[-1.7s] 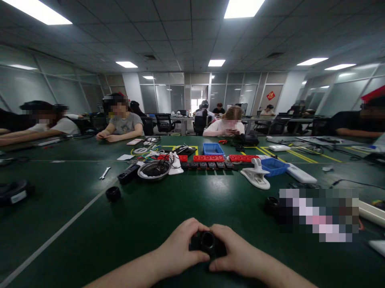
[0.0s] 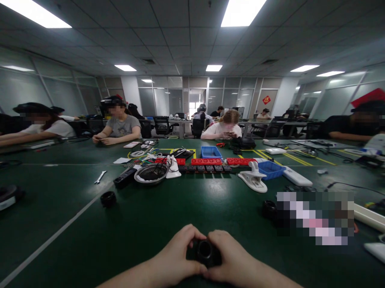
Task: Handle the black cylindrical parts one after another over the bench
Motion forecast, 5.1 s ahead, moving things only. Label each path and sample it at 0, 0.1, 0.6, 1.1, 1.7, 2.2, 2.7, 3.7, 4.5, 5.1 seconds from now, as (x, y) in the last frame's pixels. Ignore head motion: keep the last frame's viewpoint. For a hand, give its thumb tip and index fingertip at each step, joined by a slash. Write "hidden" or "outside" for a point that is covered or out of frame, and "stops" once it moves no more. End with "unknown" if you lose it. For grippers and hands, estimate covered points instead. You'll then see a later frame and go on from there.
black cylindrical part with flange: (205, 251) (204, 248) (204, 255) (204, 253) (207, 255) (207, 256) (206, 250) (206, 259) (206, 258) (206, 252)
left hand: (202, 274)/(205, 246) (202, 266)/(203, 244) (200, 271)/(208, 248) (202, 270)/(207, 249) (202, 271)/(210, 247) (205, 271)/(210, 248) (206, 267)/(202, 247) (208, 281)/(209, 250) (205, 280)/(209, 251) (209, 275)/(203, 249)
right hand: (205, 277)/(208, 253) (203, 271)/(208, 251) (210, 283)/(204, 256) (208, 282)/(209, 256) (211, 282)/(204, 254) (214, 279)/(205, 257) (199, 278)/(208, 249) (209, 285)/(209, 257) (213, 282)/(201, 258) (204, 285)/(210, 254)

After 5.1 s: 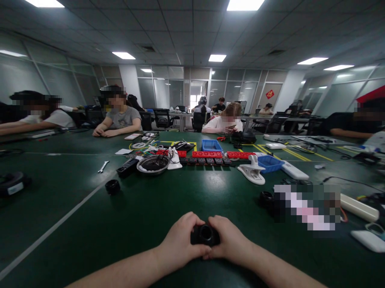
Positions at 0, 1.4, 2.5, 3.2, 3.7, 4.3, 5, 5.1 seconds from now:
left hand: (208, 253)/(203, 231) (203, 250)/(206, 226) (204, 248)/(205, 226) (207, 257)/(209, 231) (205, 252)/(204, 229) (209, 260)/(206, 233) (207, 250)/(210, 224) (206, 250)/(209, 224)
right hand: (203, 261)/(209, 236) (197, 258)/(204, 233) (200, 252)/(205, 231) (213, 259)/(207, 236) (200, 257)/(206, 234) (210, 258)/(208, 239) (211, 253)/(204, 234) (211, 250)/(204, 233)

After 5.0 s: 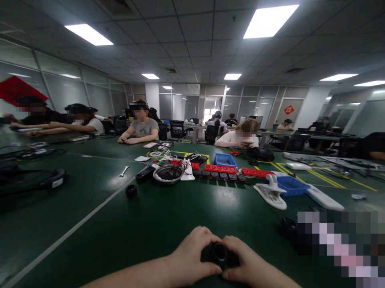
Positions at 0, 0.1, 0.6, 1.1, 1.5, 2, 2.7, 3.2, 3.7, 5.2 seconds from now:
left hand: (220, 276)/(223, 246) (220, 276)/(223, 246) (222, 280)/(219, 250) (218, 271)/(220, 247) (217, 278)/(227, 251) (220, 274)/(226, 253) (219, 270)/(220, 253) (217, 268)/(222, 246) (217, 270)/(225, 252) (216, 268)/(216, 248)
right hand: (224, 281)/(217, 257) (224, 277)/(216, 256) (219, 282)/(222, 258) (216, 283)/(215, 252) (226, 284)/(219, 260) (227, 282)/(220, 262) (216, 282)/(224, 262) (221, 287)/(216, 257) (224, 282)/(222, 262) (214, 271)/(221, 257)

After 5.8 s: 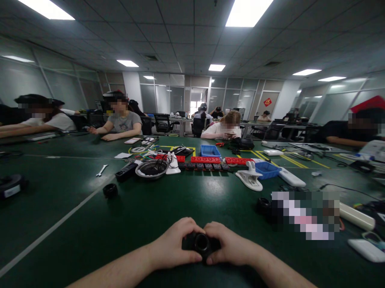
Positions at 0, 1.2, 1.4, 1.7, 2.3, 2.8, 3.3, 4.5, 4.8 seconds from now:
right hand: (208, 266)/(203, 247) (207, 267)/(200, 242) (209, 266)/(200, 243) (209, 265)/(200, 243) (202, 265)/(197, 231) (207, 268)/(201, 242) (202, 266)/(197, 225) (209, 270)/(199, 239) (212, 264)/(199, 244)

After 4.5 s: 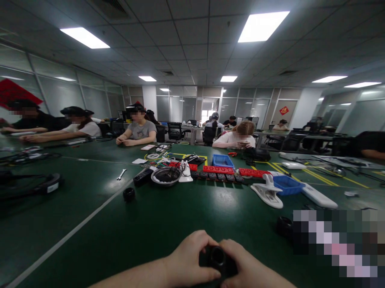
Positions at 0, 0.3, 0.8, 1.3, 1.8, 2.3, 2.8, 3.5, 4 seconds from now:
black cylindrical part with flange: (217, 258) (218, 258) (220, 262) (217, 257) (218, 257) (218, 259) (214, 250) (217, 255) (214, 251)
left hand: (216, 279)/(217, 252) (219, 282)/(223, 250) (221, 287)/(221, 253) (217, 274)/(220, 250) (222, 278)/(222, 241) (219, 274)/(222, 251) (216, 260)/(215, 245) (214, 267)/(220, 249) (214, 261)/(214, 245)
right hand: outside/(213, 254) (228, 285)/(214, 260) outside/(218, 261) outside/(212, 252) (224, 283)/(212, 253) (221, 286)/(221, 262) (209, 273)/(215, 247) (221, 278)/(217, 259) (211, 272)/(219, 255)

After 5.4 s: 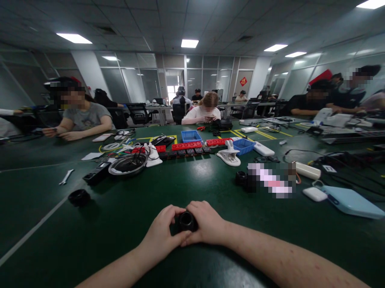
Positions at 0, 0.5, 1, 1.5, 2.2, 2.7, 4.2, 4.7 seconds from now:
right hand: (182, 243)/(187, 219) (194, 239)/(186, 224) (186, 243)/(190, 221) (190, 239)/(186, 222) (188, 242)/(191, 220) (186, 240)/(183, 216) (194, 241)/(190, 223) (194, 238)/(191, 225)

